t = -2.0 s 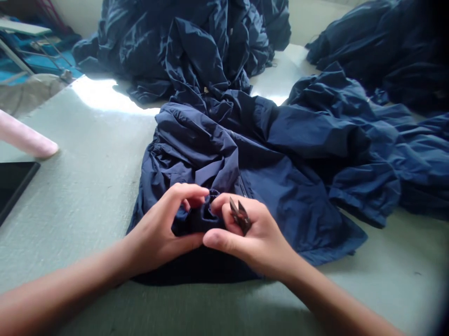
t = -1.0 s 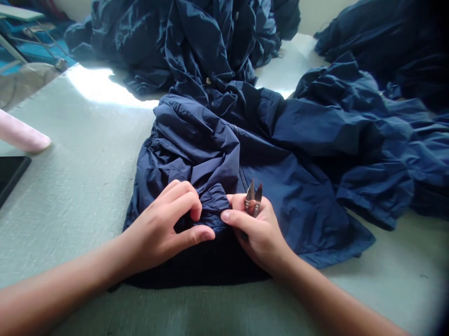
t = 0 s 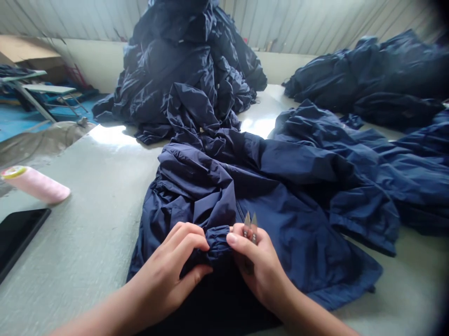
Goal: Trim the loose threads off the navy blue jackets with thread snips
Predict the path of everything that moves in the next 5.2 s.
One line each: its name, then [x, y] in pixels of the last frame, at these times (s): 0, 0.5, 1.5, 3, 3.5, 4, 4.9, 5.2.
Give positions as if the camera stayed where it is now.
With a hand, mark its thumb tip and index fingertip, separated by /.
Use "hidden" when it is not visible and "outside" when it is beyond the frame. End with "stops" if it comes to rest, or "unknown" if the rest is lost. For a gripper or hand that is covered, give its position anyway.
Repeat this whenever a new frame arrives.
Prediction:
metal thread snips: [250, 232] [244, 239] [249, 235] [244, 239] [242, 242] [246, 236] [247, 242] [248, 245]
left hand: [203, 262]/[207, 253] [207, 274]/[196, 265] [206, 278]/[198, 267] [197, 265]/[204, 251] [198, 266]/[205, 254] [211, 275]/[206, 247] [204, 247]/[202, 240] [204, 247]/[197, 250]
right hand: [226, 238]/[244, 251] [214, 251]/[244, 263] [219, 239]/[243, 259] [215, 242]/[241, 260] [215, 246]/[240, 263] [217, 243]/[242, 259] [217, 246]/[249, 262] [216, 249]/[251, 265]

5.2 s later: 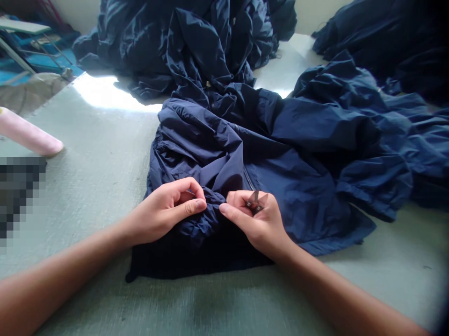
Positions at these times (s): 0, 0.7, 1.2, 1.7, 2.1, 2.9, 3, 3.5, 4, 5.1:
metal thread snips: [255, 203] [246, 209] [248, 206] [256, 191] [251, 194] [256, 183] stops
left hand: [209, 202]/[201, 205] [195, 217]/[212, 188] [201, 201]/[208, 182] [204, 199]/[200, 184] [212, 220]/[223, 194] [200, 210]/[200, 207] [196, 211]/[201, 207] [212, 227]/[207, 213] [207, 217]/[206, 205] [208, 215]/[215, 197]
right hand: [221, 205]/[255, 220] [213, 208]/[245, 221] [218, 206]/[244, 223] [225, 195]/[245, 213] [218, 210]/[243, 213] [228, 198]/[248, 197] [227, 196]/[248, 197] [225, 200]/[247, 199] [226, 203]/[247, 198] [224, 200]/[246, 199]

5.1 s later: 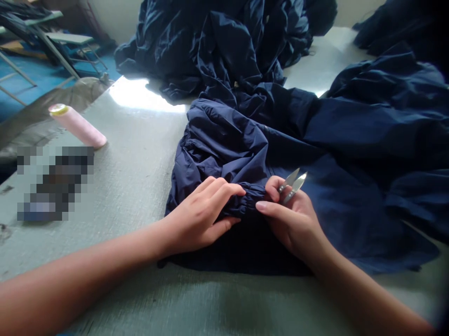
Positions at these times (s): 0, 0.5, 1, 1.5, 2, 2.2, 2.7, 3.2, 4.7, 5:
metal thread snips: [290, 188] [290, 189] [288, 189] [289, 189] [289, 191] [290, 192] [289, 193] [286, 195] [290, 191] [288, 197]
left hand: [235, 216]/[245, 199] [237, 216]/[243, 199] [237, 217]/[243, 199] [237, 218]/[243, 200] [237, 220]/[243, 202] [238, 221]/[242, 203] [239, 221]/[244, 202] [240, 222]/[242, 204] [246, 227]/[244, 201] [245, 220]/[242, 200]
right hand: [255, 202]/[277, 203] [254, 201]/[276, 204] [253, 199]/[276, 204] [252, 198]/[275, 205] [252, 199]/[279, 208] [251, 199]/[280, 210] [251, 199]/[281, 213] stops

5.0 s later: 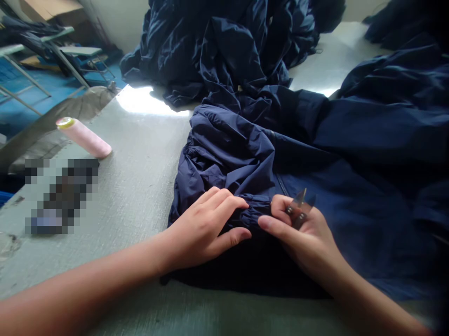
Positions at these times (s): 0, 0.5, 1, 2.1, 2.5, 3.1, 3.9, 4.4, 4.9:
metal thread snips: [299, 210] [297, 209] [294, 210] [298, 199] [297, 209] [292, 219] [294, 216] [291, 221] [292, 223]
left hand: [251, 235]/[248, 211] [252, 236]/[248, 211] [250, 235]/[248, 212] [247, 236]/[247, 204] [242, 226]/[240, 214] [244, 223]/[238, 215] [245, 234]/[236, 219] [245, 233]/[232, 220] [243, 231]/[232, 221]
right hand: [256, 212]/[290, 228] [256, 217]/[289, 228] [259, 222]/[287, 229] [260, 208]/[288, 220] [258, 211]/[286, 228] [250, 222]/[288, 236] [252, 220]/[289, 240] [251, 221]/[277, 253] [250, 222]/[274, 253]

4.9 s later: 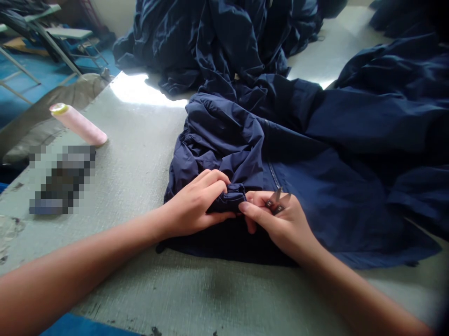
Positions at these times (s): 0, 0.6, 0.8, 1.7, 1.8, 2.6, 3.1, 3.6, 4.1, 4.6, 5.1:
left hand: [234, 212]/[225, 203] [234, 212]/[224, 204] [234, 212]/[225, 203] [234, 213]/[225, 204] [234, 213]/[225, 203] [233, 213]/[225, 202] [234, 212]/[225, 202] [234, 212]/[225, 202] [236, 212]/[230, 205] [241, 223]/[235, 197] [235, 215]/[232, 202]
right hand: [240, 203]/[260, 229] [240, 204]/[261, 229] [240, 203]/[259, 229] [240, 205]/[257, 232] [240, 205]/[257, 231] [240, 204]/[255, 230] [240, 204]/[256, 230] [240, 205]/[257, 231] [245, 200]/[271, 222] [246, 199]/[276, 220] [246, 197]/[271, 220]

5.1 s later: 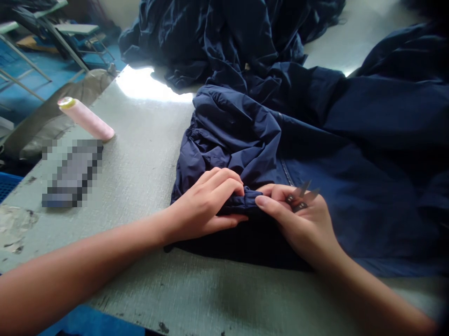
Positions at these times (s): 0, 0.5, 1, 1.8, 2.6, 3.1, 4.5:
metal thread snips: [299, 199] [293, 205] stops
right hand: [257, 196]/[285, 221] [249, 206]/[289, 223] stops

